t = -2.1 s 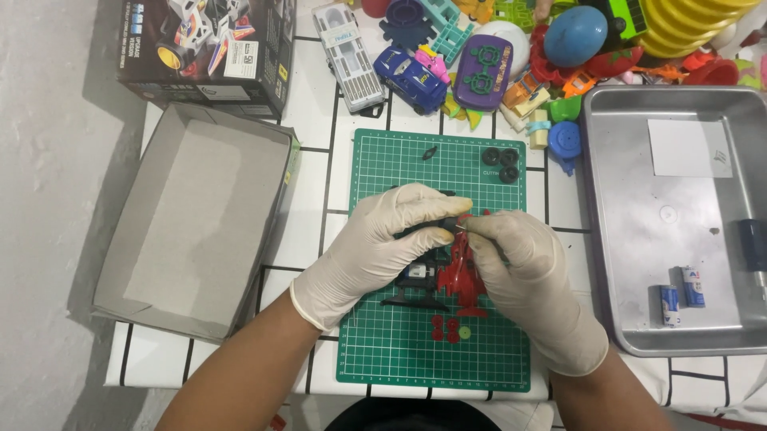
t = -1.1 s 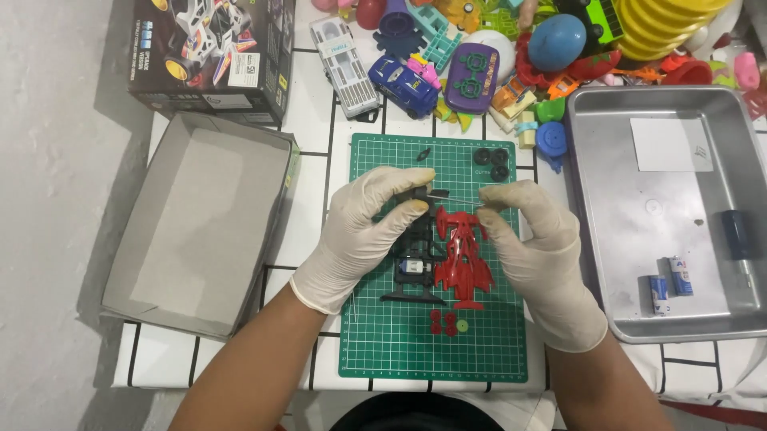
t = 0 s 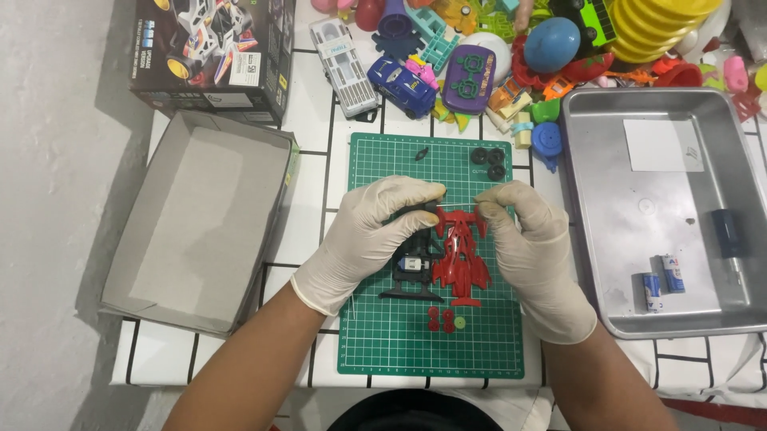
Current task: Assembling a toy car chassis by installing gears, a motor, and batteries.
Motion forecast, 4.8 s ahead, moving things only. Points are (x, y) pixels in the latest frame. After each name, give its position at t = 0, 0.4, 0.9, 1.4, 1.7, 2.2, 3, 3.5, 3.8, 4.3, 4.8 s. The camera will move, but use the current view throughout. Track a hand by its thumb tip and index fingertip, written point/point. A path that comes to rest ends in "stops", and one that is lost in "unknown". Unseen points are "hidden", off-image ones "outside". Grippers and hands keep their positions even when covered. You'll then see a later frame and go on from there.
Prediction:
red toy car body shell: (460, 255) (460, 255) (459, 255) (463, 254) (464, 246) (463, 240) (464, 256) (464, 256) (464, 256) (473, 253) (483, 245)
black toy wheel: (424, 206) (422, 196) (418, 197) (425, 203) (412, 192) (424, 209) (519, 201) (489, 207) (468, 217) (476, 207) (501, 199)
thin metal axle: (458, 204) (460, 191) (455, 181) (459, 193) (448, 173) (460, 192) (514, 185) (464, 209) (445, 201) (459, 199) (474, 191)
left hand: (437, 215)/(442, 187) (435, 203)/(439, 173) (429, 204)/(435, 193) (437, 210)/(441, 203) (424, 198)/(431, 184) (426, 213)/(439, 164) (419, 223)/(432, 191) (417, 214)/(432, 191) (417, 213)/(430, 192) (405, 206)/(417, 182) (390, 213)/(397, 176)
right hand: (481, 200)/(482, 206) (479, 195)/(497, 160) (457, 302)/(448, 213) (463, 302)/(446, 223) (457, 270)/(457, 212) (439, 237)/(465, 184) (527, 202)/(511, 194) (491, 208)/(470, 201) (473, 215)/(450, 217) (482, 207)/(462, 210) (508, 196)/(487, 199)

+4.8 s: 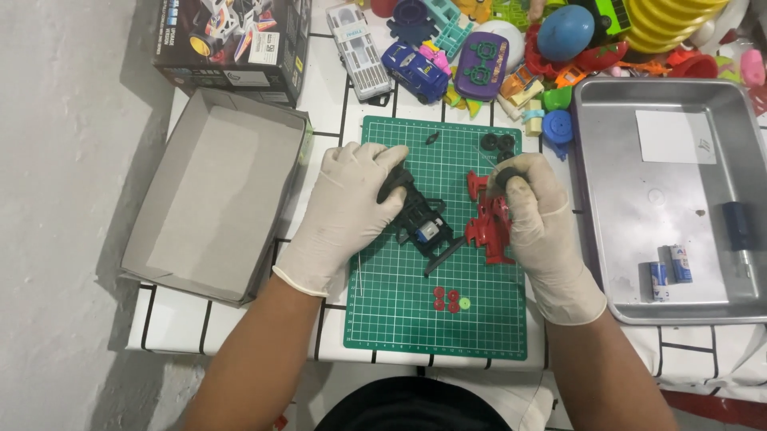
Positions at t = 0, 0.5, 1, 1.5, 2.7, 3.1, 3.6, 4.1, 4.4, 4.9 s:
black toy car chassis with motor: (415, 215) (409, 241) (403, 268) stops
black toy wheel: (509, 178) (511, 180) (514, 191) hidden (450, 323) (440, 313) (436, 305) stops
thin metal axle: (483, 170) (499, 160) (499, 160) (458, 309) (440, 295) (434, 283) (431, 275) stops
left hand: (399, 192)/(407, 155) (384, 237)/(364, 184) (376, 281)/(349, 237) (367, 278)/(344, 243) (400, 288)/(409, 276) (394, 290)/(408, 276) (392, 289)/(406, 276) (391, 289)/(403, 278) (391, 287)/(402, 277) (402, 293)/(403, 281)
right hand: (516, 174)/(495, 178) (519, 176)/(498, 179) (517, 192)/(509, 174) (497, 335)/(478, 326) (455, 317)/(450, 309) (447, 307)/(443, 303) (444, 301)/(438, 294) (439, 307)/(438, 291) (478, 322)/(478, 290) (467, 307)/(469, 303)

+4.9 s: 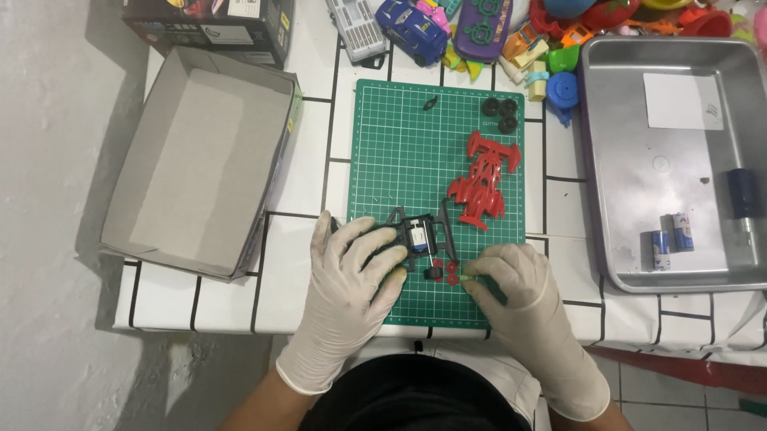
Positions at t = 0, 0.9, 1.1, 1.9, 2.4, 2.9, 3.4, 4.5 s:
black toy car chassis with motor: (395, 241) (412, 248) (412, 248) (412, 248) (412, 248) (413, 248) (409, 246) (438, 136)
black toy wheel: (433, 273) (433, 273) (432, 275) (432, 277) (433, 276) (434, 275) (441, 270) (495, 100)
thin metal axle: (428, 244) (428, 244) (427, 248) (428, 249) (428, 249) (428, 248) (430, 241) (460, 98)
small light green gear: (463, 277) (422, 220) (425, 214) (425, 216) (424, 218) (424, 218) (422, 217) (427, 106)
left hand: (400, 264)/(401, 252) (423, 218)/(412, 221) (428, 211)/(419, 215) (422, 211)/(415, 218) (420, 214)/(413, 223) (419, 216)/(413, 224) (415, 217)/(414, 228) (428, 113)/(419, 76)
right hand: (466, 278)/(469, 274) (432, 283)/(445, 258) (428, 284)/(439, 263) (434, 275)/(439, 266) (436, 273)/(438, 266) (437, 274)/(439, 267) (443, 272)/(444, 262) (493, 109)/(504, 70)

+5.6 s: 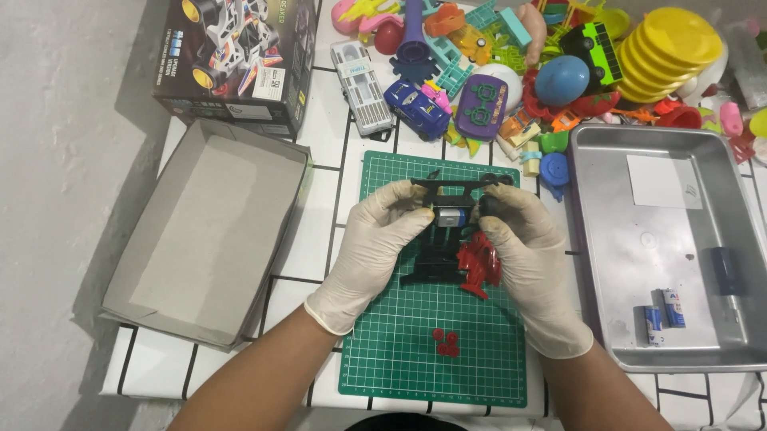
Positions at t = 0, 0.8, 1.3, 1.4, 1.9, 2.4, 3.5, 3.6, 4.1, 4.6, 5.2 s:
black toy car chassis with motor: (442, 233) (443, 237) (441, 239) (441, 239) (419, 203) (468, 189) (432, 201) (430, 202) (436, 214) (429, 206) (427, 193)
black toy wheel: (485, 210) (480, 213) (480, 216) (479, 217) (433, 154) (467, 150) (402, 236) (401, 238) (404, 244) (401, 238) hidden
thin metal axle: (455, 206) (455, 209) (453, 212) (453, 212) (407, 165) (439, 166) (435, 235) (433, 237) (435, 248) (432, 239) (434, 226)
black toy wheel: hidden hidden hidden hidden hidden hidden (508, 198) (506, 198) (511, 197) (476, 216) (473, 213)
small light green gear: (431, 210) (434, 213) (432, 213) (431, 214) (390, 176) (429, 190) (447, 236) (445, 238) (449, 249) (446, 239) (444, 225)
left hand: (436, 214)/(427, 190) (440, 215)/(429, 195) (438, 215)/(432, 195) (437, 215)/(431, 194) (395, 180)/(382, 162) (379, 185)/(405, 163) (418, 197)/(430, 174) (418, 197)/(430, 175) (419, 203)/(427, 179) (420, 193)/(433, 168) (412, 177)/(427, 155)
right hand: (483, 218)/(493, 189) (470, 222)/(479, 196) (472, 224)/(482, 203) (472, 224)/(481, 204) (459, 250)/(477, 171) (501, 205)/(531, 154) (512, 207)/(509, 187) (505, 208)/(506, 192) (513, 203)/(510, 188) (473, 223)/(479, 200) (469, 221)/(475, 199)

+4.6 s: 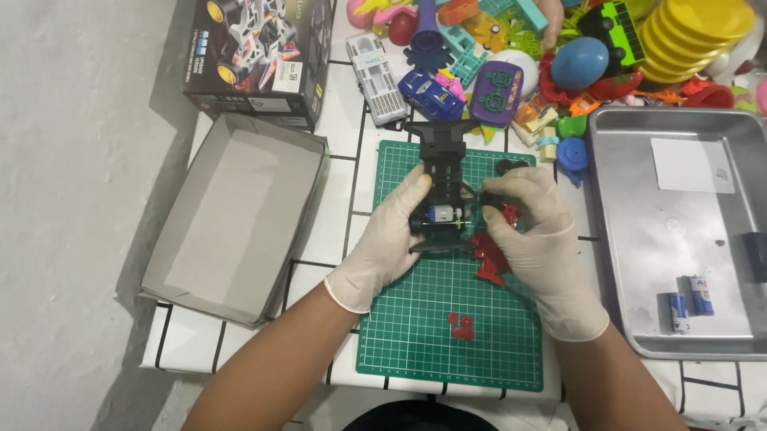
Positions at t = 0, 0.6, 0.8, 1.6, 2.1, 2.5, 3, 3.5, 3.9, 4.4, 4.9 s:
black toy car chassis with motor: (442, 189) (440, 178) (435, 176) (432, 176) (428, 177) (430, 177) (432, 179) stops
black toy wheel: (490, 201) (488, 198) (476, 203) (471, 207) (466, 209) (467, 207) (467, 209) stops
small light green gear: (460, 223) (458, 210) (453, 208) (450, 211) (446, 211) (448, 211) (450, 211) stops
left hand: (433, 178)/(447, 154) (425, 163)/(441, 141) (420, 164)/(436, 141) (425, 165)/(440, 150) (428, 163)/(437, 159) (426, 161)/(438, 159) (423, 166)/(438, 156) (432, 168)/(441, 149) stops
right hand: (487, 207)/(492, 184) (484, 205)/(490, 184) (476, 214)/(479, 187) (468, 216)/(468, 191) (466, 221)/(466, 194) (465, 218)/(463, 193) (465, 214)/(462, 195) (465, 219)/(465, 198) stops

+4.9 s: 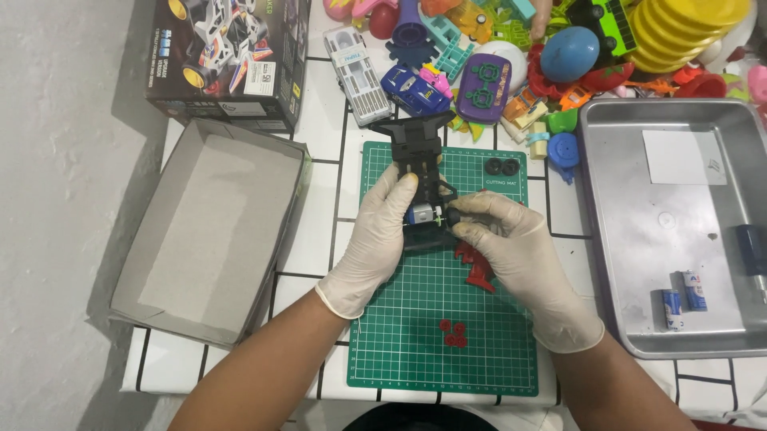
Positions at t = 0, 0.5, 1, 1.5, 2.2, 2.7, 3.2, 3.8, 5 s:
black toy car chassis with motor: (422, 184) (427, 188) (421, 185) (422, 187) (423, 187) (423, 187) (432, 193) (435, 213) (434, 232)
black toy wheel: (453, 217) (466, 217) (461, 213) (462, 215) (464, 217) (459, 217) (467, 223) (458, 244) (460, 261)
small light green gear: (440, 220) (451, 221) (446, 216) (447, 217) (448, 218) (447, 221) (454, 226) (446, 246) (448, 261)
left hand: (419, 173)/(428, 151) (429, 178)/(434, 156) (423, 173)/(429, 157) (425, 173)/(430, 156) (427, 173)/(433, 157) (428, 173)/(432, 155) (443, 184)/(446, 167) (425, 202)/(402, 160) (428, 220)/(414, 177)
right hand: (451, 226)/(454, 204) (466, 214)/(468, 189) (475, 217)/(477, 177) (486, 230)/(470, 184) (479, 226)/(469, 181) (460, 225)/(467, 183) (474, 212)/(472, 182) (462, 231)/(456, 205) (464, 245)/(461, 231)

